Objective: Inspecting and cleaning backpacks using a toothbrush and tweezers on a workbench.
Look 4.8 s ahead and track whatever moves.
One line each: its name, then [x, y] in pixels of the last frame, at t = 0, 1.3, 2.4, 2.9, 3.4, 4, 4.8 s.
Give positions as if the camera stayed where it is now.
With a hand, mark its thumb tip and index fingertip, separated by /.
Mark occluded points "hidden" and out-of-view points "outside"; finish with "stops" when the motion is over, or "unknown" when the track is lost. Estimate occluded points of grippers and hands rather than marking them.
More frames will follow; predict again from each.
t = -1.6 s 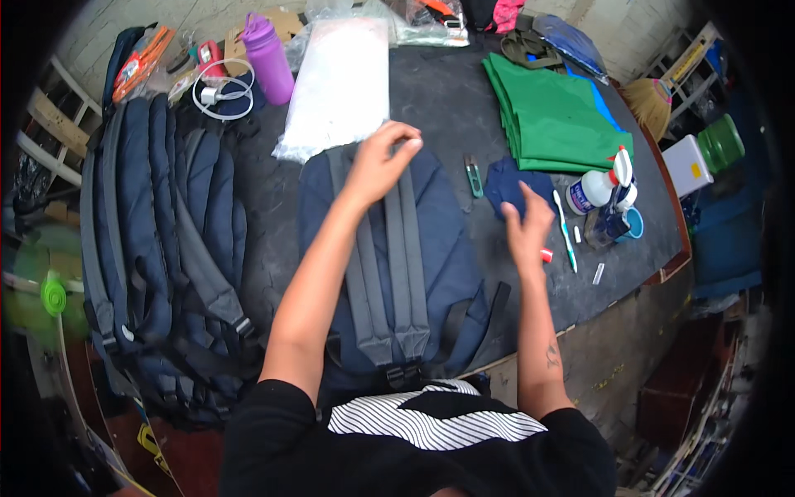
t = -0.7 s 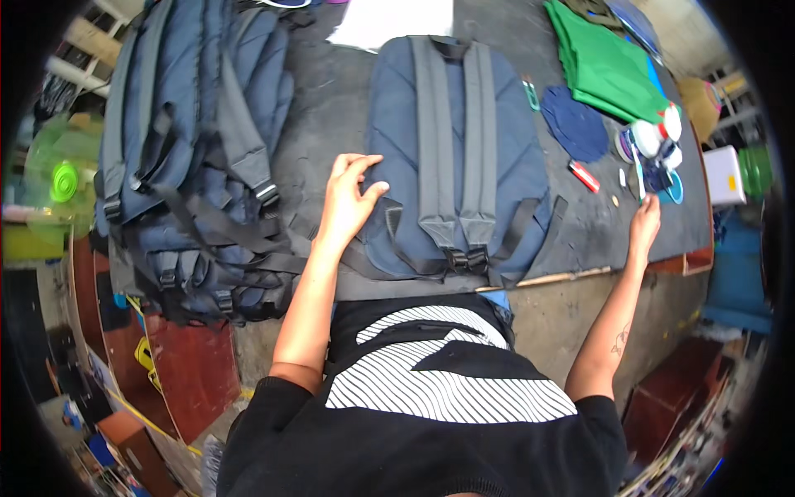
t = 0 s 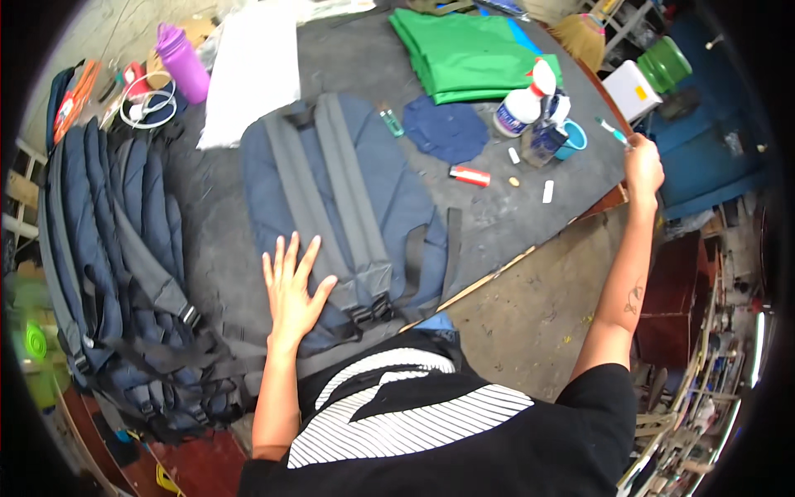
white and teal toothbrush: [616, 134] [572, 106] [349, 209] [263, 164] [277, 148] [278, 241] [380, 285]
left hand: [333, 279]/[316, 241] [313, 191]/[292, 163] [310, 188]/[294, 164] [355, 231]/[349, 201] [278, 203]/[269, 182] [221, 211]/[220, 188] [342, 214]/[337, 187]
right hand: [632, 146]/[632, 142] [568, 142]/[573, 127] [394, 226]/[384, 214] [300, 169]/[293, 163] [333, 165]/[319, 154] [314, 237]/[307, 231] [423, 301]/[406, 287]

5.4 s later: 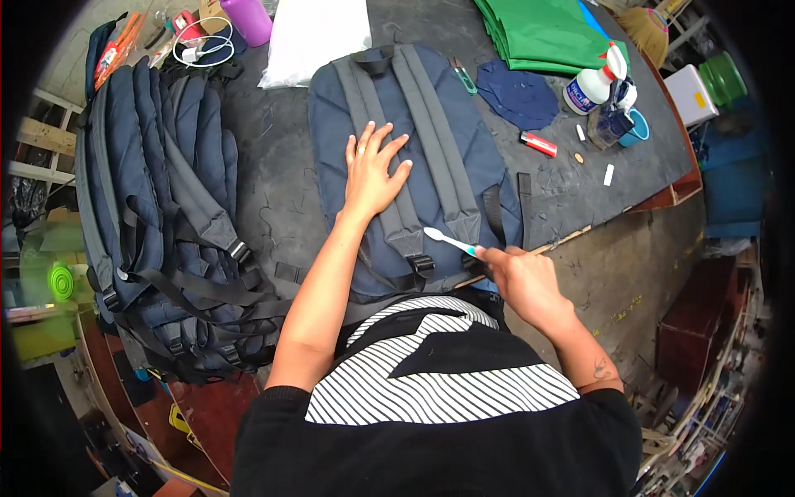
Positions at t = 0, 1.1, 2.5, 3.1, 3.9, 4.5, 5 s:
navy backpack with gray straps: [410, 164] [410, 164] [410, 164] [410, 164] [392, 166] [379, 152] [376, 156]
white and teal toothbrush: [460, 245] [447, 81] [480, 150] [548, 150] [602, 183] stops
right hand: [496, 263]/[481, 246] [430, 104]/[434, 103] [479, 170]/[485, 160] [546, 181]/[551, 165] [542, 147]/[548, 133] [543, 132]/[548, 127] [554, 105]/[551, 103]

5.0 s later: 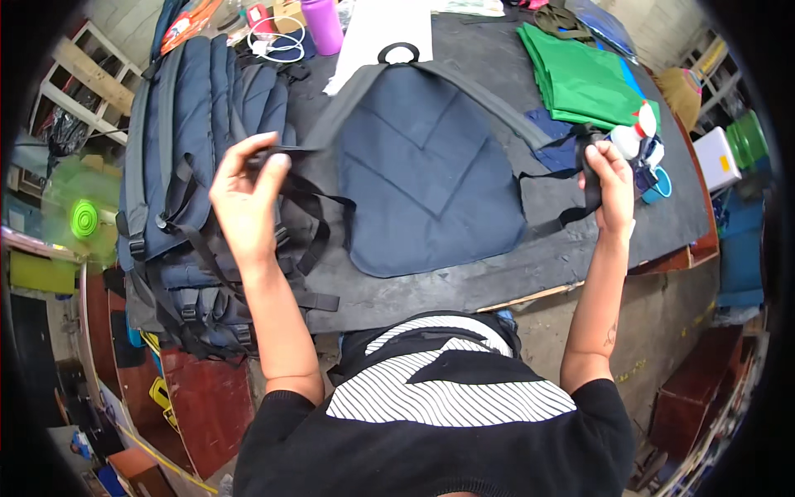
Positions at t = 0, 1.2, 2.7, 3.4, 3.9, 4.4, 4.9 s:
navy backpack with gray straps: [426, 174] [381, 90] [438, 139] stops
green thread snips: [511, 119] [511, 119] [511, 119] [511, 119] [511, 119] [511, 119] [521, 106]
left hand: [293, 161]/[276, 130] [334, 70]/[331, 60] [322, 157]/[316, 146] [345, 163]/[347, 157] [359, 175]/[359, 170] [346, 175]/[348, 166] [353, 168]/[350, 163]
right hand: [586, 151]/[583, 150] [414, 289]/[403, 273] [608, 302]/[628, 308] [618, 319]/[618, 322] [596, 233]/[598, 225] [519, 140]/[517, 124] [531, 116]/[529, 109]

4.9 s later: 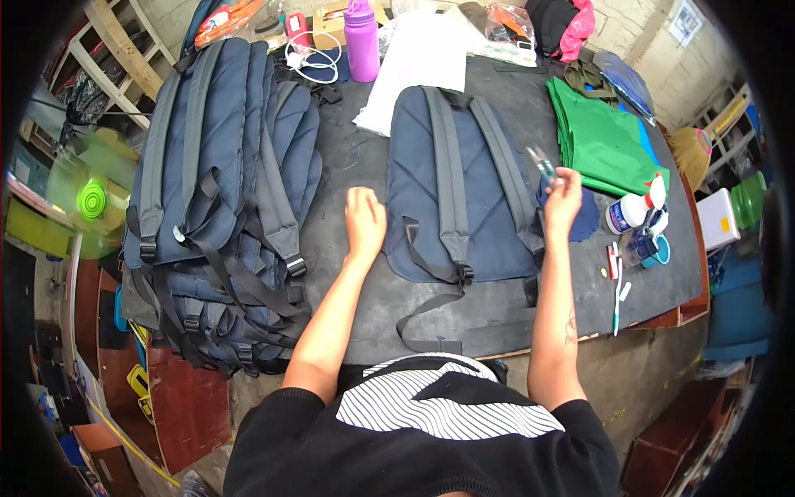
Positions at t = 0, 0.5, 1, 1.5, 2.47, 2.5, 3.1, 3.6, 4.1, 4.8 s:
navy backpack with gray straps: [462, 186] [462, 186] [462, 186] [462, 186] [462, 186] [462, 186] [464, 193] [458, 204] stops
white and teal toothbrush: [617, 296] [617, 296] [617, 296] [617, 296] [617, 296] [617, 296] [617, 296] [617, 296] [617, 296] [634, 283]
green thread snips: [544, 166] [407, 205] [407, 206] [410, 201] [451, 175] [461, 180] [588, 272] [589, 286] stops
left hand: [375, 203]/[373, 198] [384, 210]/[383, 201] [385, 208]/[383, 203] [378, 203]/[378, 197] [355, 197]/[356, 181] [348, 197]/[349, 180] [402, 190]/[379, 173] [392, 200]/[378, 182] [403, 210]/[402, 193] [447, 213]/[441, 182]
right hand: [552, 178]/[551, 170] [418, 208]/[419, 198] [415, 206]/[416, 198] [418, 203]/[421, 196] [447, 185]/[451, 179] [470, 181]/[471, 177] [583, 272]/[600, 263] [532, 255]/[543, 238] [499, 289]/[508, 270] [624, 304]/[630, 302]

